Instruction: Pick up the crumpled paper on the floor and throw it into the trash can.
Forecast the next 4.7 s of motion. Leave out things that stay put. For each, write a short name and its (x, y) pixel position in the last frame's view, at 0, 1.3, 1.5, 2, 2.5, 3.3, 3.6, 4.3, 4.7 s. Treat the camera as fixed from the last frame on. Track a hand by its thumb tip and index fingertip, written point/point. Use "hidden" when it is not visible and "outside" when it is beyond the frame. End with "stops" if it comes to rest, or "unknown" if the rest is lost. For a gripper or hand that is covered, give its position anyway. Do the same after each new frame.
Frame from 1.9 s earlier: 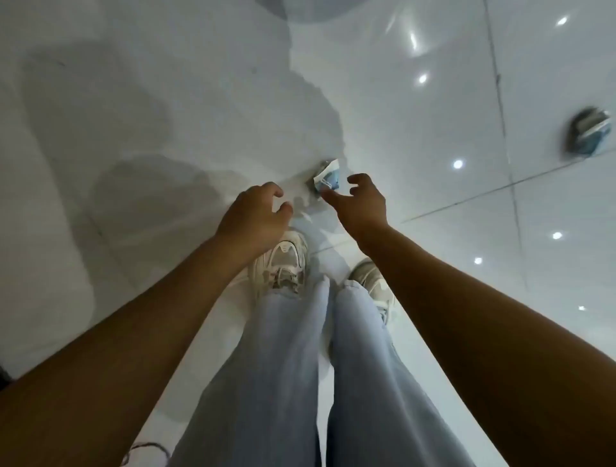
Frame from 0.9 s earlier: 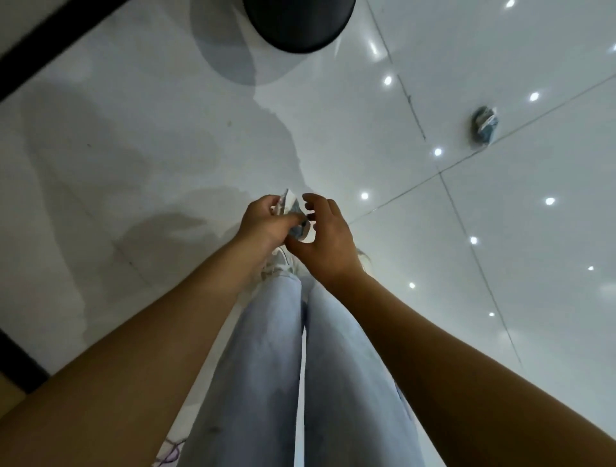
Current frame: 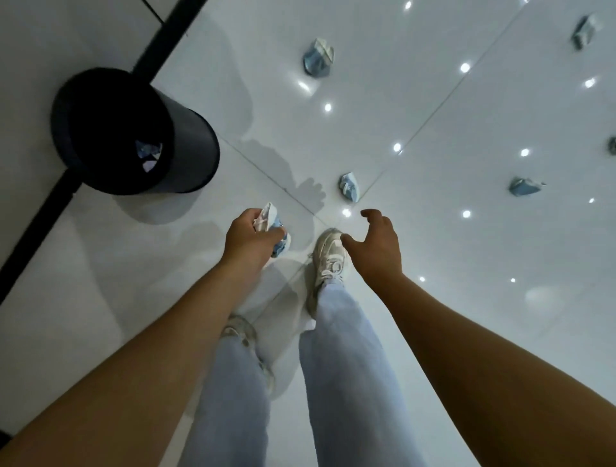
crumpled blue and white paper cup: (272, 229) (288, 175) (271, 156) (58, 133) (5, 136) hidden hidden hidden hidden
crumpled blue and white paper cup: (348, 187) (333, 174) (308, 150) (99, 86) (60, 104) hidden hidden hidden hidden
left hand: (284, 227)/(273, 215) (295, 173)/(290, 167) (280, 156)/(271, 146) (68, 143)/(49, 122) (1, 152)/outside (109, 76)/(96, 59) outside (297, 7)/(292, 3) (283, 45)/(281, 37)
right hand: (346, 233)/(363, 209) (331, 183)/(334, 161) (306, 165)/(309, 134) (112, 108)/(79, 56) (77, 137)/(45, 82) (195, 59)/(189, 15) (306, 6)/outside (353, 13)/outside (320, 69)/(312, 34)

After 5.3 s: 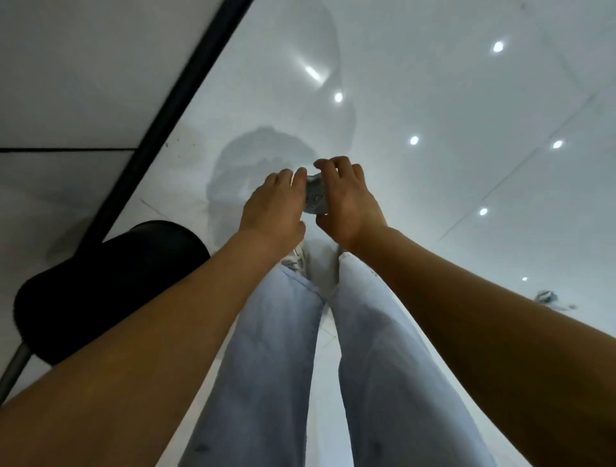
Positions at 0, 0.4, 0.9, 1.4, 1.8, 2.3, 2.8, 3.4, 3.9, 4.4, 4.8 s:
crumpled blue and white paper cup: (315, 194) (369, 233) outside outside outside outside (560, 288) outside outside outside outside
crumpled blue and white paper cup: (548, 299) (548, 299) (548, 299) (548, 299) (548, 299) (548, 299) (543, 296) outside outside outside outside
left hand: (305, 216)/(303, 166) (349, 258)/(358, 198) (582, 406)/outside outside outside outside (552, 291)/(572, 275) outside outside outside outside
right hand: (318, 213)/(317, 163) (382, 278)/(393, 166) outside outside outside outside (540, 302)/(558, 292) outside outside outside outside

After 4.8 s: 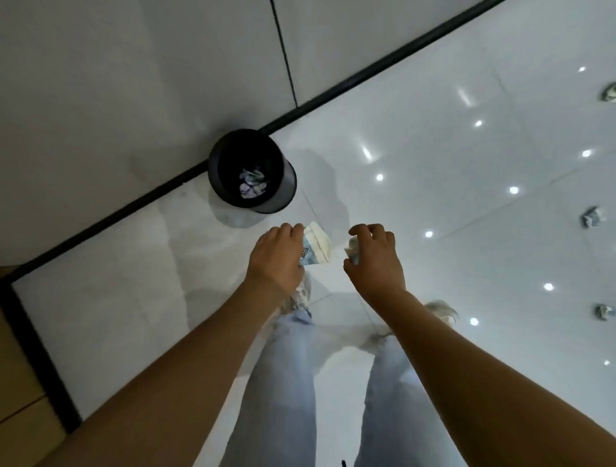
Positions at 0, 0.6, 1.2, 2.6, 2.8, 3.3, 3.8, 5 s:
crumpled blue and white paper cup: (314, 245) (228, 178) hidden hidden hidden hidden hidden hidden
crumpled blue and white paper cup: (352, 249) (283, 207) (251, 164) hidden hidden hidden hidden hidden
left hand: (303, 258)/(300, 222) (226, 198)/(208, 171) (223, 191)/(211, 175) (478, 264)/(469, 247) (571, 265)/(555, 246) outside outside outside
right hand: (353, 258)/(352, 231) (280, 215)/(278, 189) (251, 173)/(245, 140) (531, 295)/(546, 271) (612, 297)/outside outside outside (599, 306)/(615, 308)

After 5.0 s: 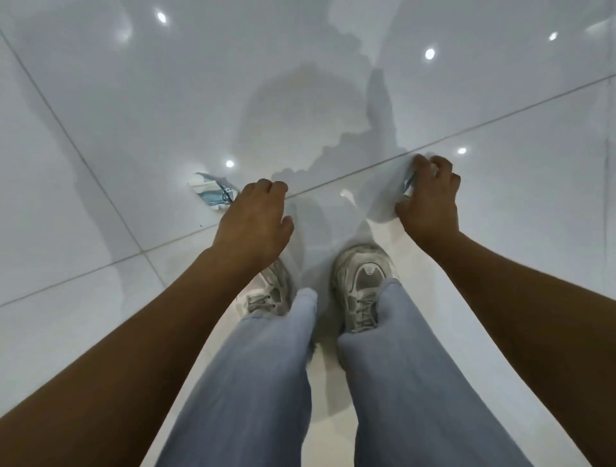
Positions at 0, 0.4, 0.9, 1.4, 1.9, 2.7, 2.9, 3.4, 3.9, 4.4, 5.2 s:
crumpled blue and white paper cup: (412, 177) (359, 198) (197, 296) hidden outside (111, 224) (87, 230) outside hidden outside outside
left hand: (291, 211)/(284, 186) (294, 214)/(289, 180) (151, 401)/(174, 155) unknown
right hand: (404, 202)/(418, 161) (345, 216)/(360, 159) unknown

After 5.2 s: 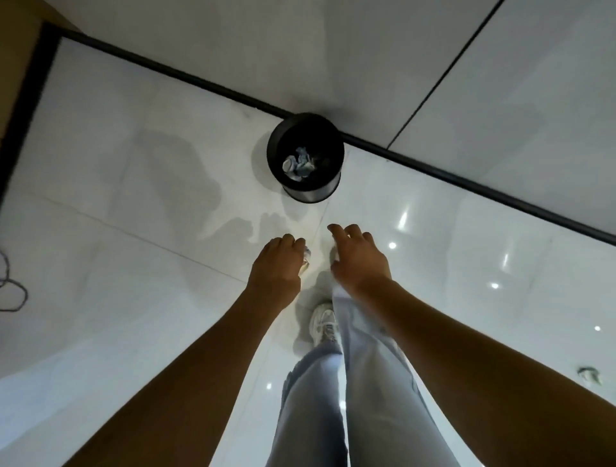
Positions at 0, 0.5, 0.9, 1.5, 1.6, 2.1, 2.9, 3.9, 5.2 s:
crumpled blue and white paper cup: (305, 258) (277, 202) (274, 176) hidden hidden hidden hidden hidden hidden
crumpled green and white paper cup: (589, 376) (589, 376) (589, 376) (589, 376) (589, 376) (589, 376) (589, 376) (589, 376) (610, 377)
left hand: (297, 270)/(304, 238) (276, 211)/(273, 190) (273, 185)/(271, 159) (310, 174)/(315, 144) (322, 183)/(330, 151) (426, 260)/(434, 241) outside outside outside
right hand: (342, 259)/(333, 224) (306, 160)/(301, 122) (305, 156)/(308, 123) (343, 189)/(354, 160) (354, 198)/(367, 170) (439, 293)/(459, 274) outside outside (611, 375)/outside

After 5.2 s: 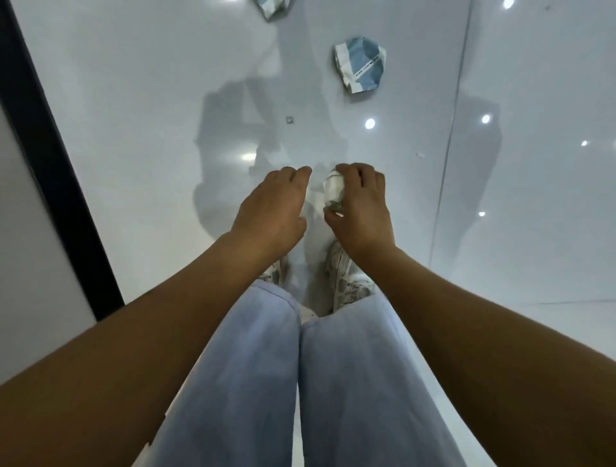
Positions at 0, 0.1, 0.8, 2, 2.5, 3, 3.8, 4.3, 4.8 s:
crumpled green and white paper cup: (334, 191) (326, 203) (298, 172) (268, 139) hidden hidden outside outside outside
crumpled blue and white paper cup: (359, 64) (359, 64) (359, 64) (356, 70) hidden hidden outside outside outside
left hand: (308, 211)/(310, 160) (310, 227)/(318, 148) (259, 264)/(309, 10) (259, 161)/(261, 95) unknown
right hand: (331, 208)/(338, 168) (321, 225)/(329, 175) (384, 256)/(328, 93) (355, 99)/(345, 54) unknown

